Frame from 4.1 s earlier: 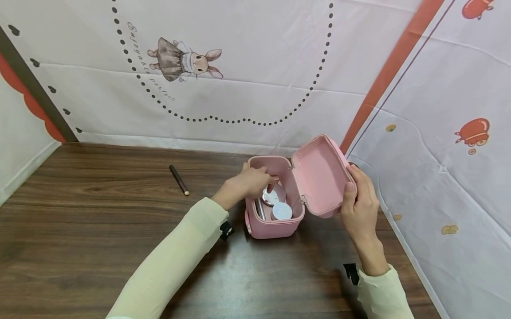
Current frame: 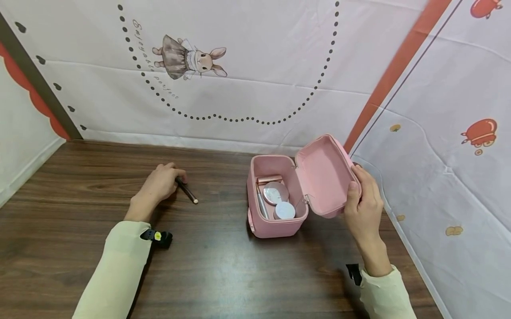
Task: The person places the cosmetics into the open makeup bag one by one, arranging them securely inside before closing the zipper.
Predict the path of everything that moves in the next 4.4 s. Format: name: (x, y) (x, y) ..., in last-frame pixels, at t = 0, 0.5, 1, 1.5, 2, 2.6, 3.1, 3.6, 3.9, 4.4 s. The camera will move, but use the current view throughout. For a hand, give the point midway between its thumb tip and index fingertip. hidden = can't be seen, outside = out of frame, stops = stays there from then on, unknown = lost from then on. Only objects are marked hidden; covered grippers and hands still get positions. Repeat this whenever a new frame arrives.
dark makeup brush: (186, 190) (187, 192) (190, 193) (191, 192) (200, 187) (228, 175) (255, 180) (268, 184) (270, 191) (271, 202)
left hand: (174, 183) (175, 185) (178, 185) (180, 187) (193, 182) (218, 169) (247, 168) (258, 171) (264, 176) (266, 185)

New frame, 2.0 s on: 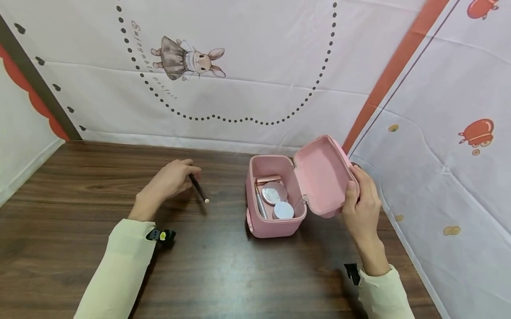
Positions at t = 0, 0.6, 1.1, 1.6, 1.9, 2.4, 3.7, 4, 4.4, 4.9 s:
dark makeup brush: (198, 187) (225, 175) (252, 180) (264, 184) (267, 190) (268, 202) (267, 206) (267, 206) (252, 198) (252, 198)
left hand: (191, 182) (216, 169) (245, 168) (257, 171) (263, 176) (265, 186) (265, 188) (268, 183) (263, 173) (244, 164)

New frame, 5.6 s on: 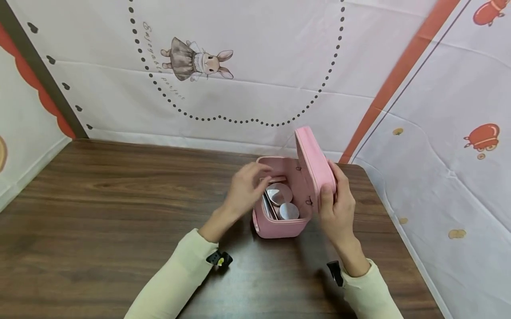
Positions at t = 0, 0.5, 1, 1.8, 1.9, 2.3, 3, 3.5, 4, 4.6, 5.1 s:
left hand: (269, 175) (305, 213) (305, 211) (253, 160) (256, 162) (281, 186) (284, 207) (284, 205) (283, 206) (270, 202) (276, 208)
right hand: (323, 174) (336, 167) (343, 166) (266, 199) (264, 202) (296, 195) (309, 199) (307, 206) (309, 208) (301, 212) (298, 215)

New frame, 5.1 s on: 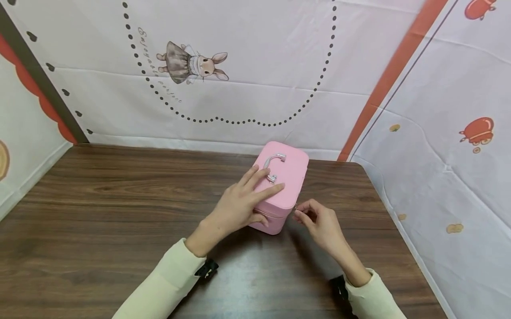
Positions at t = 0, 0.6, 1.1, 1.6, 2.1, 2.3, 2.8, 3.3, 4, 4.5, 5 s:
left hand: (272, 206) (272, 202) (272, 202) (275, 201) (279, 201) (279, 201) (281, 200) (283, 199) (284, 198) stops
right hand: (295, 214) (297, 216) (295, 222) (295, 223) stops

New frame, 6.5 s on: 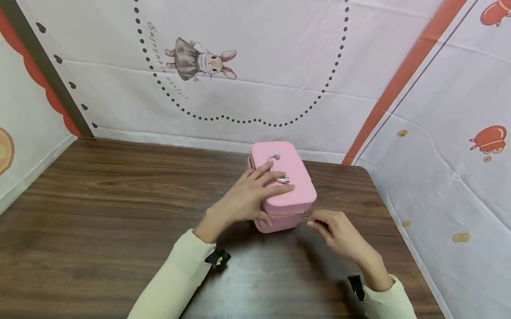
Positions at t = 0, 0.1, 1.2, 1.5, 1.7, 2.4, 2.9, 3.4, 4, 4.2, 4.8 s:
left hand: (279, 208) (278, 208) (284, 209) (285, 209) (285, 209) (288, 210) (290, 210) (292, 210) stops

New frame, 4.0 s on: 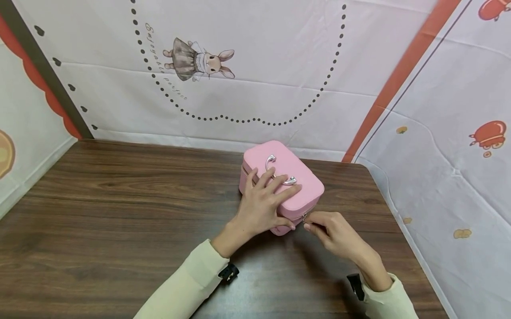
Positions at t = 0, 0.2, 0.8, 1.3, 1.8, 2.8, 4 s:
left hand: (294, 210) (295, 210) (293, 208) (286, 202) (288, 201) (295, 200) (280, 193)

